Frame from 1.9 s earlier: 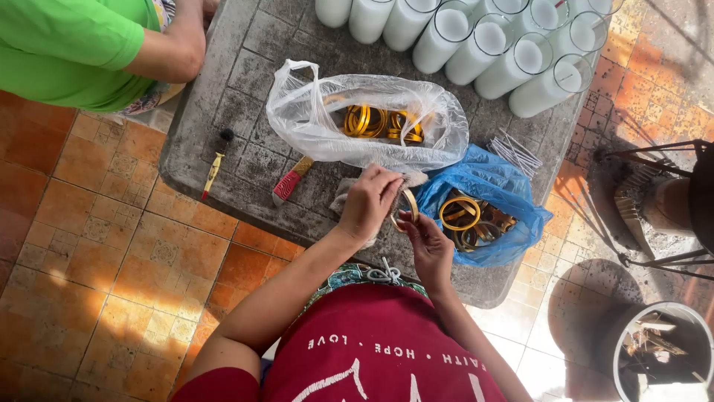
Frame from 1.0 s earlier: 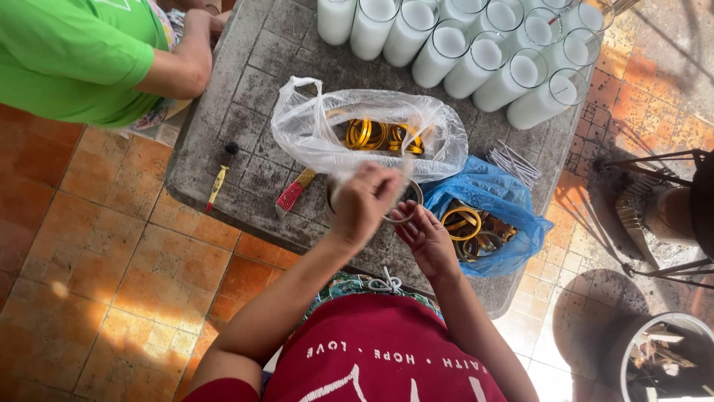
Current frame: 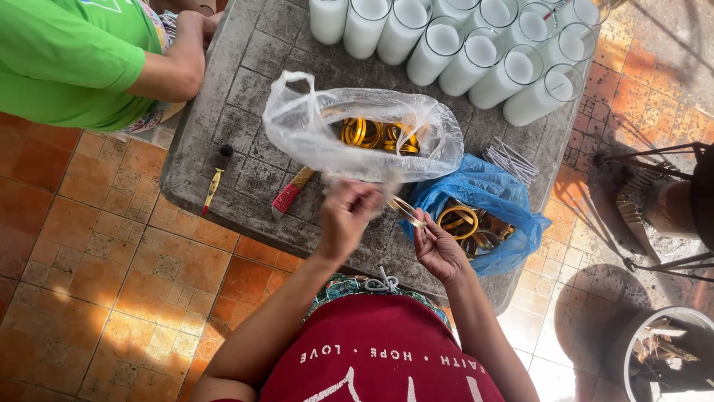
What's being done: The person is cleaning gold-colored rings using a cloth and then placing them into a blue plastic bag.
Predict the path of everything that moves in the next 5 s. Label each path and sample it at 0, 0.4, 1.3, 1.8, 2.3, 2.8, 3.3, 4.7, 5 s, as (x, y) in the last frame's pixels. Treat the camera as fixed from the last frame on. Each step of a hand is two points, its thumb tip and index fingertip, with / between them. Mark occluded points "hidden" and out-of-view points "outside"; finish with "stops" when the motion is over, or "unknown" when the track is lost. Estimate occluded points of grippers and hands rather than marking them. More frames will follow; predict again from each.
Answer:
beige cleaning cloth: (355, 190) (355, 211) (352, 203) (355, 207) (356, 207) (361, 225) (351, 206) (360, 213) (357, 209)
pale gold ring: (411, 217) (411, 220) (422, 227) (411, 246) (413, 244) (412, 234) (410, 225) (409, 218) (428, 210)
left hand: (385, 194)/(384, 189) (351, 188)/(355, 188) (404, 217)/(403, 212) (414, 225)/(416, 221) (415, 226)/(417, 223) (364, 200)/(360, 194) (413, 205)/(413, 205) (420, 238)/(418, 239) (369, 218)/(369, 215)
right hand: (427, 217)/(424, 212) (436, 223)/(425, 220) (396, 245)/(428, 207) (396, 260)/(418, 222) (394, 258)/(418, 220) (411, 228)/(400, 207) (426, 207)/(399, 204) (424, 207)/(405, 196) (451, 202)/(427, 186)

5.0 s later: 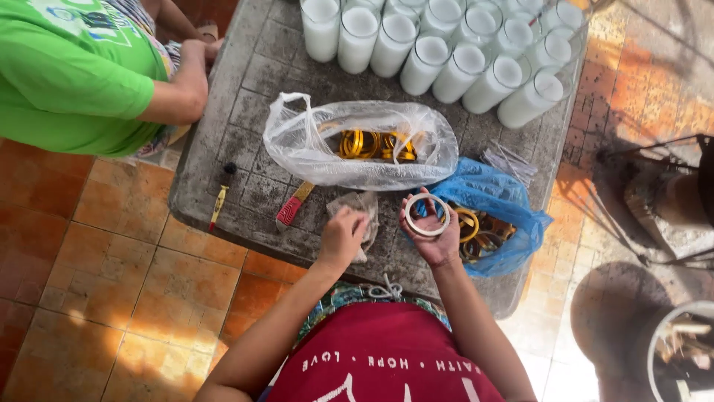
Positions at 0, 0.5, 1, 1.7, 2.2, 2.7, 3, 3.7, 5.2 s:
pale gold ring: (426, 214) (419, 221) (400, 152) (374, 154) stops
bright gold ring: (463, 224) (463, 224) (463, 224) (463, 224) (470, 225) (457, 248) (452, 251) (499, 160) (563, 78)
left hand: (367, 223)/(368, 220) (395, 218)/(396, 217) (370, 241)/(370, 240) (396, 225)/(396, 224) (388, 222)/(389, 220) (478, 277)/(487, 216) (459, 266)/(474, 219) (507, 168)/(522, 130) (540, 67)/(543, 37)
right hand: (447, 204)/(424, 190) (441, 212)/(418, 196) (423, 144)/(409, 143) (486, 246)/(492, 234) (497, 235)/(493, 235) (474, 255)/(477, 252) (532, 252)/(509, 244) (536, 200)/(528, 195) (560, 78)/(597, 60)

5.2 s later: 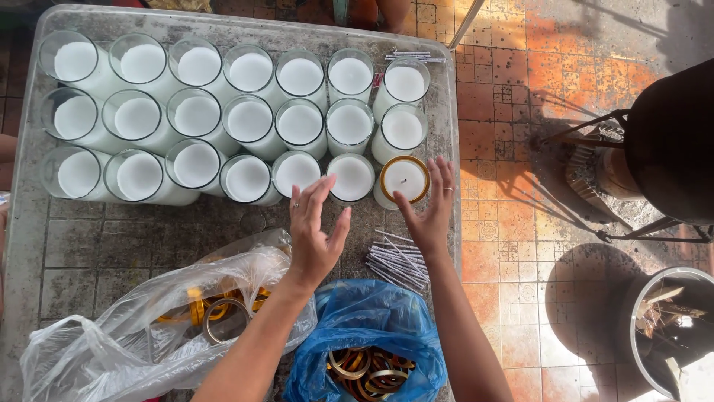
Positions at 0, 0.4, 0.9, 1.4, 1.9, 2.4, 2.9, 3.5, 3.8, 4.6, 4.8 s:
beige cleaning cloth: (224, 395) (224, 395) (224, 395) outside outside outside outside outside outside outside outside
bright gold ring: (404, 180) (402, 184) (400, 191) outside outside outside hidden hidden hidden hidden hidden
gold ring: hidden hidden hidden hidden hidden hidden hidden (347, 394) outside outside outside
left hand: (348, 211)/(334, 178) (327, 297)/(322, 269) (274, 377)/(269, 347) outside/(219, 401) outside outside outside outside/(333, 398) outside outside outside
right hand: (393, 191)/(430, 159) (383, 199)/(418, 163) (376, 207)/(418, 159) outside/(286, 363) outside outside outside outside outside outside outside

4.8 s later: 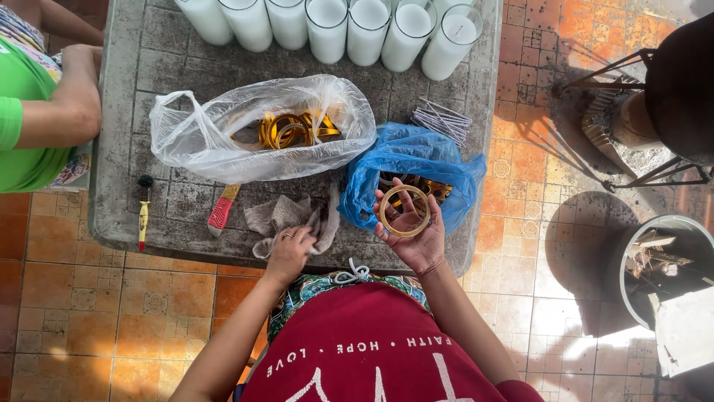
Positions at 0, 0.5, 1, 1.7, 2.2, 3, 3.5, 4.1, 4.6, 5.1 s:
beige cleaning cloth: (290, 223) (403, 214) (354, 187) (384, 211) (350, 194) (351, 200) (302, 226) (290, 234) stops
gold ring: (404, 211) (401, 217) (399, 223) (402, 223) (405, 224) (411, 216) (408, 224) (400, 234) (408, 226) (410, 232)
left hand: (310, 253)/(314, 240) (411, 223)/(415, 210) (383, 194)/(376, 196) (403, 241)/(401, 231) (369, 193)/(364, 185) (389, 203)/(374, 199) (345, 225)/(344, 210) (389, 241)/(381, 239) (383, 239)/(372, 243) (392, 245)/(387, 246)
right hand: (432, 196)/(395, 179) (417, 206)/(390, 189) (428, 222)/(394, 198) (419, 226)/(407, 210) (436, 207)/(396, 192) (430, 208)/(407, 190) (432, 217)/(404, 216) (416, 221)/(387, 222) (432, 212)/(399, 201) (442, 218)/(408, 196)

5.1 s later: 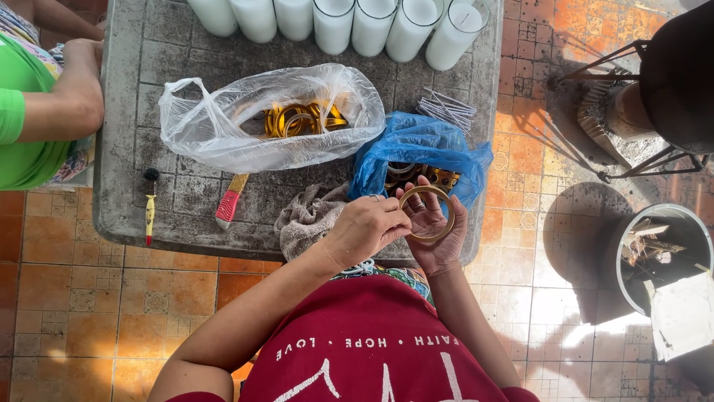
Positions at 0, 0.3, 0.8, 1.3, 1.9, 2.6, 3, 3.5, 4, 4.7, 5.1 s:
beige cleaning cloth: (308, 221) (308, 221) (308, 221) (308, 221) (308, 221) (319, 215) (369, 206) (365, 211) (367, 220) (387, 221) (381, 214)
gold ring: (426, 214) (426, 214) (418, 214) (424, 209) (398, 200) (397, 223) (396, 226) (396, 229) (398, 228) hidden hidden
left hand: (410, 228)/(404, 229) (413, 235)/(404, 235) (408, 230)/(400, 228) (381, 209)/(371, 225) (380, 209)/(381, 200) (318, 238)/(316, 230) (396, 229)/(399, 214) (374, 212)/(379, 200) (372, 207)/(370, 180) (397, 231)/(394, 220) (389, 222)/(389, 213)
right hand: (457, 200)/(423, 180) (450, 197)/(418, 181) (439, 201)/(408, 186) (449, 196)/(419, 178) (426, 196)/(412, 184) (430, 197)/(384, 189) (416, 206)/(390, 199) (412, 212)/(393, 201) (401, 201)/(374, 200) (405, 205)/(390, 209) (399, 208)/(386, 213)

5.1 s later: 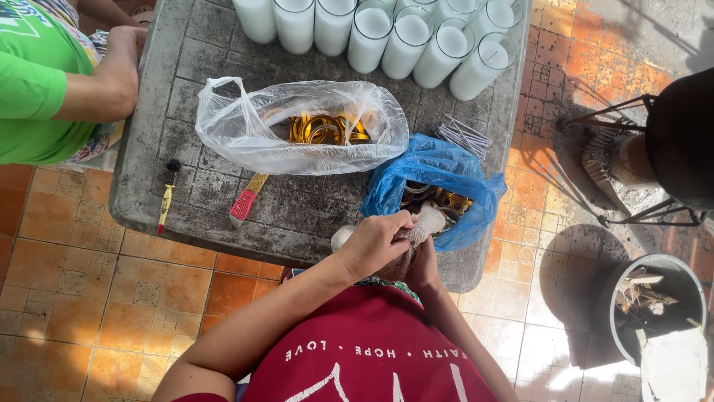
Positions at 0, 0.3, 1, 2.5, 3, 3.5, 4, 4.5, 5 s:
beige cleaning cloth: (404, 230) (401, 230) (399, 236) (387, 218) (401, 236) (401, 233) (396, 205) (393, 233) (400, 224)
gold ring: hidden hidden hidden (434, 236) (441, 222) (422, 224) (445, 219) (438, 220) (426, 222)
left hand: (407, 239)/(409, 229) (409, 236)/(409, 230) (409, 233)/(411, 227) (414, 238)/(415, 223) (436, 265)/(441, 249) (429, 253)/(439, 240) (410, 213)/(405, 205) (432, 261)/(437, 247) (429, 239)/(432, 219)
right hand: (415, 227)/(401, 230) (420, 234)/(408, 236) (421, 234)/(408, 234) (461, 224)/(431, 207) (466, 213)/(438, 196) (443, 212)/(421, 199) (473, 208)/(451, 188) (466, 209)/(445, 190) (447, 211)/(427, 201)

